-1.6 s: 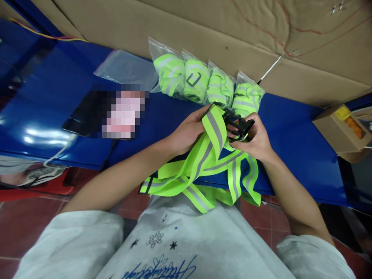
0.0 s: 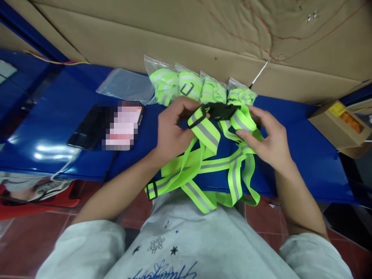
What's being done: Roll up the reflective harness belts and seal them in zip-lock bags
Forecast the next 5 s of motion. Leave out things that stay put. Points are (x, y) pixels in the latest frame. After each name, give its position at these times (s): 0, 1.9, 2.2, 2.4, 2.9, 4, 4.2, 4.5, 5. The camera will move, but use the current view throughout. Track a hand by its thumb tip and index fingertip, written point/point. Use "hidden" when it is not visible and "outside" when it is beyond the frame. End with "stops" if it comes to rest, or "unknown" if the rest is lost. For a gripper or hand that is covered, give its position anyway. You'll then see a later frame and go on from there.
neon green reflective harness belt: (214, 153) (206, 100) (202, 93) (200, 88) (193, 75) (226, 98) (228, 99) (222, 98) (230, 97)
right hand: (238, 133)/(243, 109) (269, 56)/(185, 40) unknown

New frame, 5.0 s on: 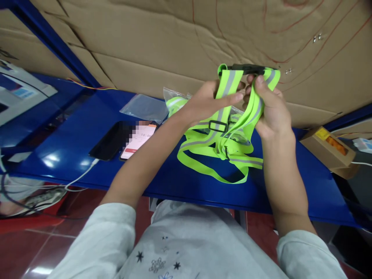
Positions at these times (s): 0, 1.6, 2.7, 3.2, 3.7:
neon green reflective harness belt: (232, 124) (247, 118) (241, 114) (235, 124) (235, 130)
left hand: (247, 89)/(246, 87) (254, 120)/(253, 122) (255, 103)/(252, 94) (247, 110)/(244, 103) (253, 119)/(252, 110)

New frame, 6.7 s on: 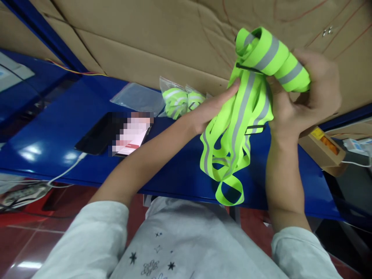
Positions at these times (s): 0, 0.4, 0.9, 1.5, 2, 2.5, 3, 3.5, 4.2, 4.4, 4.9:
neon green reflective harness belt: (250, 93) (242, 98) (233, 117) (244, 104) (242, 89) (258, 76) (265, 77) (260, 78) (254, 80) (245, 90) (243, 94)
right hand: (279, 78)/(297, 49) (271, 87)/(271, 58) (255, 105)/(244, 77) (250, 102)/(258, 88) (271, 87)/(262, 60) (277, 77)/(283, 57) (293, 72)/(294, 45) (280, 73)/(283, 44) (275, 79)/(276, 47) (278, 83)/(258, 64) (260, 89)/(260, 66)

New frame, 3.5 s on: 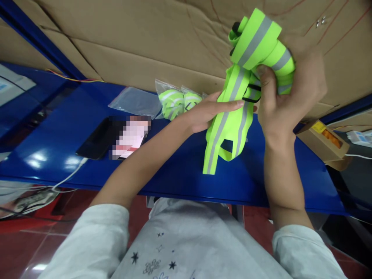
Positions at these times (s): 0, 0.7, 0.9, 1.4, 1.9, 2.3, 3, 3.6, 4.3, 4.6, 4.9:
neon green reflective harness belt: (250, 74) (245, 77) (236, 86) (235, 91) (231, 101) (219, 150) (213, 148) (207, 145) (224, 138) (220, 150) (216, 148)
left hand: (247, 102)/(245, 103) (252, 108)/(253, 107) (250, 103)/(252, 97) (249, 96)/(247, 94) (241, 116)/(242, 110) (222, 156)/(229, 153) (217, 156)/(221, 155) (220, 147)/(222, 149) (216, 169)/(215, 164) (211, 157)/(221, 115) (221, 156)/(220, 148)
right hand: (268, 67)/(269, 38) (264, 73)/(263, 41) (269, 78)/(246, 59) (251, 85)/(251, 61) (234, 97)/(237, 91) (219, 147)/(219, 140) (224, 143)/(214, 127) (218, 142)/(208, 129) (224, 148)/(223, 124) (224, 157)/(220, 137) (219, 154)/(213, 135)

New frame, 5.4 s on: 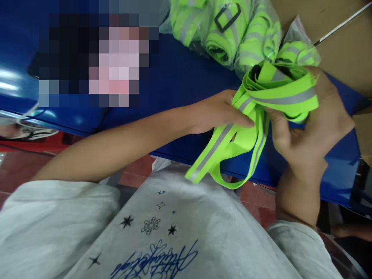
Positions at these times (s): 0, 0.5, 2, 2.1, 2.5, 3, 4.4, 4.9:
neon green reflective harness belt: (267, 101) (247, 96) (291, 85) (281, 89) (255, 87) (260, 82) (252, 76) (272, 79)
clear zip-lock bag: outside outside outside outside outside outside outside (154, 3)
right hand: (271, 114)/(289, 67) (270, 103)/(261, 63) (273, 103)/(294, 76) (270, 102)/(293, 66) (271, 94)/(265, 61) (294, 100)/(322, 24) (225, 114)/(269, 60) (272, 83)/(269, 84)

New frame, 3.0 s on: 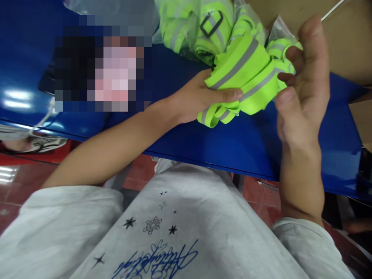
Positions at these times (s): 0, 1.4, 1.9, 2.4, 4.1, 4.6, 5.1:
neon green reflective harness belt: (244, 79) (236, 74) (258, 75) (261, 78) (277, 115) (254, 128) (253, 124)
clear zip-lock bag: outside outside (138, 11) hidden (206, 96) (197, 94) (201, 100)
left hand: (248, 93)/(246, 88) (254, 85)/(253, 91) outside unknown
right hand: (273, 92)/(292, 22) (217, 111)/(250, 59) (258, 79)/(257, 81) (263, 78)/(258, 81) (285, 113)/(270, 112) (251, 124)/(253, 111) (245, 118)/(252, 106)

